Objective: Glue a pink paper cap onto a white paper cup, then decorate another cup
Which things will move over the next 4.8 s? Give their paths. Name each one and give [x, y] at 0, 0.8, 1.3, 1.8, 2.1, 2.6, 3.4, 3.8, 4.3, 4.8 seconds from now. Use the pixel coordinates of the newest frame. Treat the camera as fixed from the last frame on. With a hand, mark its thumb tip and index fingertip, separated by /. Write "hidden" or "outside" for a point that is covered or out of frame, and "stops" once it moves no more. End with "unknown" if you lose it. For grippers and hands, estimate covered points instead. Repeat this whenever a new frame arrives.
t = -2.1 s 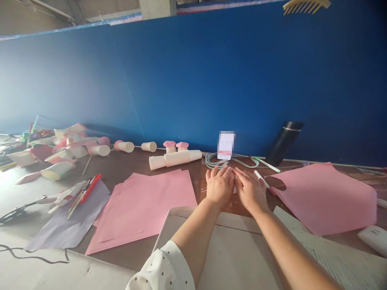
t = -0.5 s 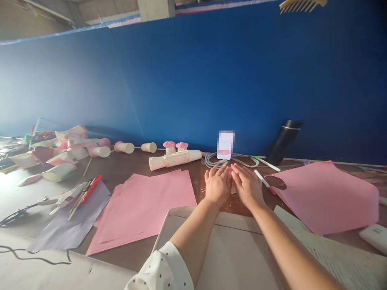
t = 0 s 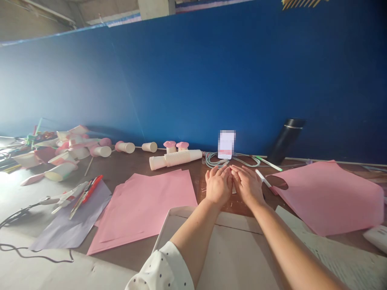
left hand: [230, 175]/[231, 168] [230, 175]/[231, 168] [230, 175]/[231, 168] [230, 176]/[231, 168] [230, 175]/[230, 168] [230, 175]/[230, 167] [230, 176]/[231, 168] [214, 164]/[211, 161] [238, 190]/[227, 174] [236, 187]/[229, 178]
right hand: [233, 172]/[229, 167] [233, 172]/[229, 168] [234, 172]/[231, 166] [235, 175]/[234, 168] [235, 175]/[234, 168] [238, 174]/[237, 164] [235, 175]/[233, 167] [259, 169]/[257, 163] [249, 171]/[247, 162] [227, 173]/[228, 165]

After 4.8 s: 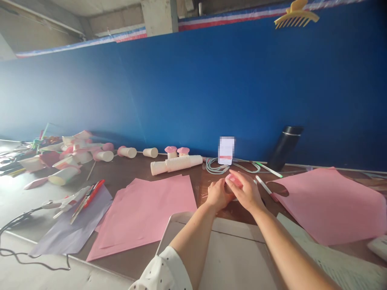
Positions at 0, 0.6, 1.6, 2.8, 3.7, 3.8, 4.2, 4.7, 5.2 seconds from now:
white paper cup with pink cap: [233, 186] [233, 184] [199, 169] [193, 168] stops
left hand: [236, 193]/[230, 184] [236, 191]/[229, 182] [204, 174]/[194, 169] [197, 175]/[187, 165] [200, 174]/[188, 170] [201, 175]/[187, 170] [200, 175]/[189, 171] [196, 177]/[189, 172] [196, 177]/[190, 174]
right hand: [228, 179]/[229, 171] [232, 178]/[234, 168] [239, 180]/[239, 175] [237, 182]/[236, 179] [236, 182]/[235, 182] stops

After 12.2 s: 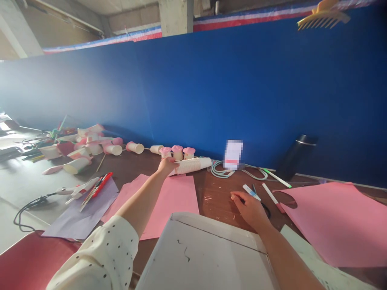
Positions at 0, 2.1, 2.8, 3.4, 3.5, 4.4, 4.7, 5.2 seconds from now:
stack of white paper cups: [189, 166] [145, 163] [153, 160] [155, 160] [156, 160] [153, 159] stops
plain white paper cup: hidden hidden hidden hidden hidden [225, 171] [229, 174] [243, 183]
left hand: [177, 165]/[176, 161] [152, 172]/[147, 164] [159, 167]/[157, 167] [158, 168]/[157, 165] [159, 168]/[158, 165] [210, 172]/[213, 171] [214, 178]/[217, 176] [224, 189]/[227, 185]
right hand: [235, 195]/[230, 194] [234, 195]/[230, 194] [234, 196]/[230, 194] [234, 195]/[230, 194] [234, 196]/[230, 194] [240, 189]/[238, 184] [241, 186]/[242, 179] [237, 186]/[241, 181]

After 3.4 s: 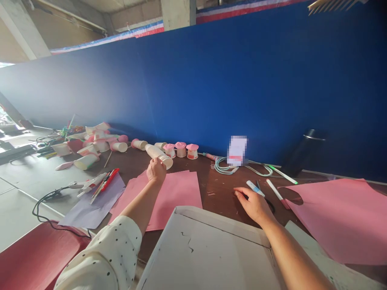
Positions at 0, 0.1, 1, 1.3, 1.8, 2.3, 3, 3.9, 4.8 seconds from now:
plain white paper cup: hidden hidden [229, 167] [232, 170] [247, 179] [241, 181] [231, 181] [238, 180] [243, 181]
white marker with pink cap: [277, 193] [277, 193] [277, 193] [277, 193] [277, 193] [277, 193] [274, 189] [257, 182] [237, 187]
left hand: [162, 164]/[161, 162] [163, 165]/[162, 162] [213, 168]/[216, 167] [217, 174]/[220, 172] [227, 185]/[230, 181] [236, 182]/[237, 184] [228, 180]/[228, 182] [235, 184]/[233, 185] [232, 176]/[230, 180]
right hand: [237, 191]/[233, 190] [237, 192]/[233, 190] [243, 184]/[241, 180] [245, 182]/[246, 175] [241, 182]/[244, 177] [240, 183]/[240, 178] [272, 185]/[274, 187] [255, 176]/[253, 177] [238, 190]/[234, 185]

